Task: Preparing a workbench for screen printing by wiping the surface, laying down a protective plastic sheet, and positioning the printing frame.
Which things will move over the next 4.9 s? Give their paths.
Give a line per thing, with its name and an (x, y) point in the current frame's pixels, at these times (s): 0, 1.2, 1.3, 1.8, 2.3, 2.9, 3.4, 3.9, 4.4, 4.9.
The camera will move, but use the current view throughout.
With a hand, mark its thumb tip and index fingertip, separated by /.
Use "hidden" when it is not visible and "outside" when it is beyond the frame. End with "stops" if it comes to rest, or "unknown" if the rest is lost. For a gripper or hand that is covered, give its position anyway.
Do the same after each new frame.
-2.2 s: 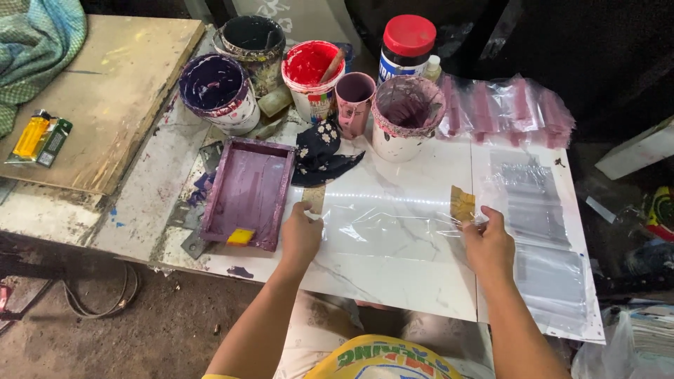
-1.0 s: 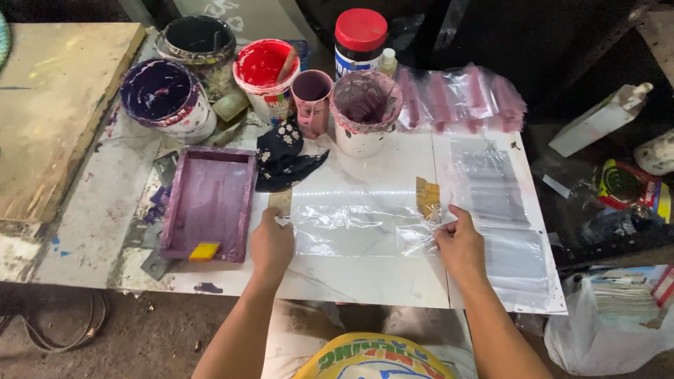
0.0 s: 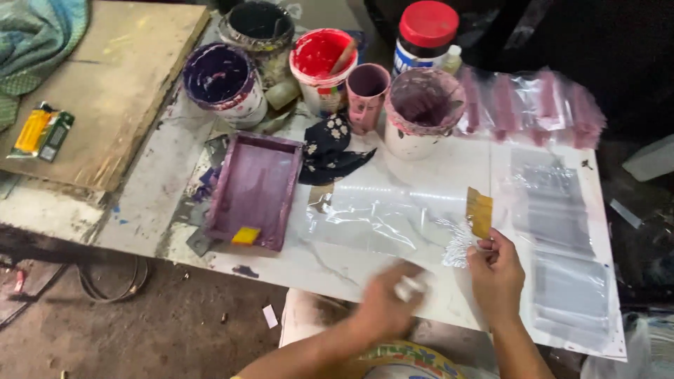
left hand: (425, 289)/(426, 276) (551, 378)/(572, 375) (498, 333)/(519, 335) (367, 243)/(358, 215) (347, 233)/(334, 207) (325, 237)/(302, 224) (313, 231)/(306, 232) (310, 227)/(306, 235) (306, 230)/(303, 236) (304, 229)/(303, 237)

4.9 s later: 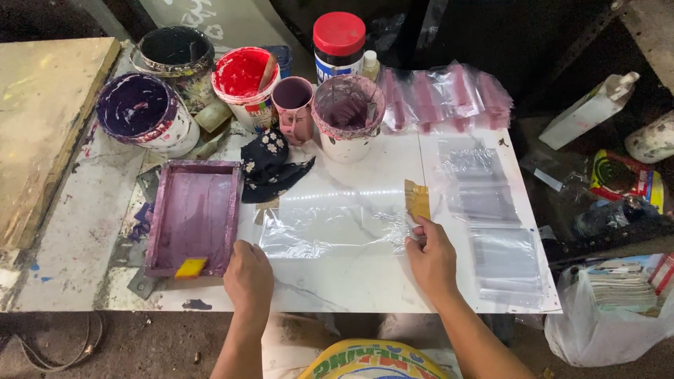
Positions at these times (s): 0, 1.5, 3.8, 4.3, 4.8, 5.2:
left hand: (252, 249)/(252, 257) (330, 239)/(311, 215) (511, 375)/outside (334, 230)/(322, 207) (331, 236)/(310, 208) (330, 235)/(310, 208)
right hand: (410, 239)/(417, 219) (384, 244)/(394, 223) unknown

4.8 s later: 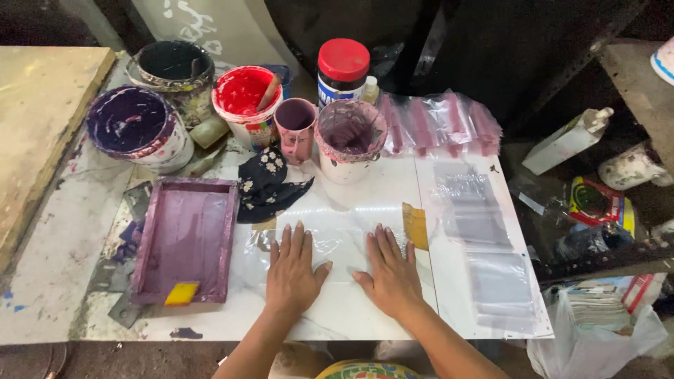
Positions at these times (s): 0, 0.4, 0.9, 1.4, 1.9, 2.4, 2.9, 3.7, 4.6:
left hand: (329, 263)/(307, 233) (328, 261)/(307, 233) (343, 269)/(322, 232) (374, 266)/(352, 230) (321, 261)/(296, 228) (354, 268)/(336, 235) (354, 269)/(335, 236) (354, 269)/(335, 236) outside
right hand: (356, 271)/(370, 234) (375, 268)/(390, 233) (386, 270)/(399, 235) (392, 265)/(400, 236) (386, 268)/(401, 234) (388, 287)/(390, 260) (393, 280)/(406, 252) (370, 271)/(380, 237) (407, 255)/(414, 228)

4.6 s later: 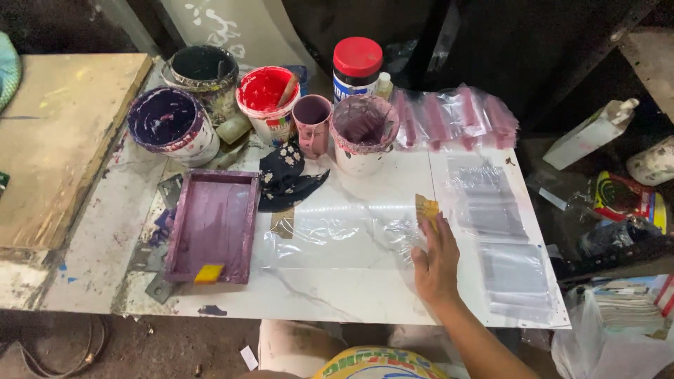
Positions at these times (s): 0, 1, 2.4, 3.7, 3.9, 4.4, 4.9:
purple screen printing frame with yellow squeegee: (214, 226) (214, 226) (216, 228) (333, 263) (360, 259) (416, 252) (424, 260)
left hand: outside/(491, 370) (364, 268)/(348, 237) (157, 249)/(151, 237) (290, 290)/(289, 275) (319, 281)/(318, 269) (378, 263)/(378, 248) (383, 272)/(384, 258)
right hand: (418, 245)/(425, 220) (386, 262)/(393, 236) (269, 274)/(271, 247) (375, 297)/(374, 273) (403, 289)/(401, 268) (461, 286)/(459, 268) (467, 295)/(467, 276)

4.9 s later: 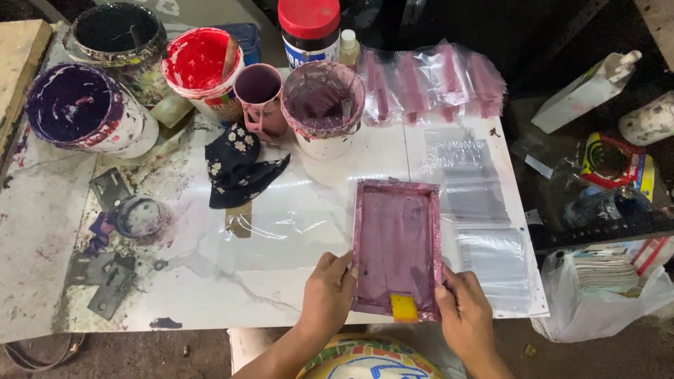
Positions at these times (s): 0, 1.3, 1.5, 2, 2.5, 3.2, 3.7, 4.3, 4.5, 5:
purple screen printing frame with yellow squeegee: (397, 249) (387, 244) (385, 242) (393, 240) (385, 239) (381, 237) stops
left hand: (351, 270)/(352, 252) (344, 269)/(344, 250) (344, 267)/(344, 252) (349, 266)/(348, 248) (343, 264)/(345, 248) (339, 264)/(344, 252) (338, 264)/(343, 253) (337, 263)/(340, 248) stops
right hand: (441, 291)/(443, 267) (431, 283)/(434, 260) (430, 280)/(432, 256) (438, 279)/(439, 256) (430, 275)/(432, 253) (427, 273)/(428, 252) stops

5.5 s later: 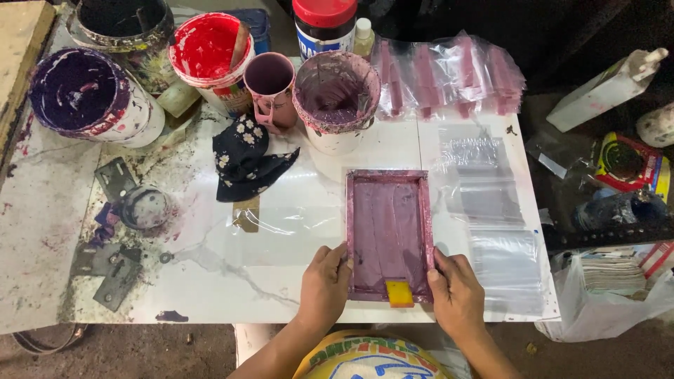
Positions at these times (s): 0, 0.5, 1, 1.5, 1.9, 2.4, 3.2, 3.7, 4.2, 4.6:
white bucket of mauve ink: (336, 101) (336, 101) (336, 101) (336, 101) (336, 101) (336, 101) (354, 133) (363, 125) (358, 120) (340, 125)
pink plastic mug: (272, 91) (272, 91) (272, 91) (272, 91) (272, 91) (272, 91) (281, 128) (267, 124) (269, 124) (262, 126)
left hand: (346, 262)/(348, 246) (347, 262)/(346, 244) (346, 259)/(350, 237) (351, 249)/(352, 243) (347, 249)/(357, 232) (309, 160)/(295, 138) (310, 155)/(311, 146) (324, 147)/(324, 132) (254, 152)/(231, 155) (238, 156)/(231, 157)
right hand: (433, 273)/(436, 249) (434, 268)/(434, 249) (433, 267)/(431, 240) (417, 252)/(426, 252) (415, 249)/(428, 248) (405, 146)/(398, 131) (440, 121)/(409, 115) (393, 106)/(391, 111) (425, 83)/(416, 98) (319, 206)/(314, 181)

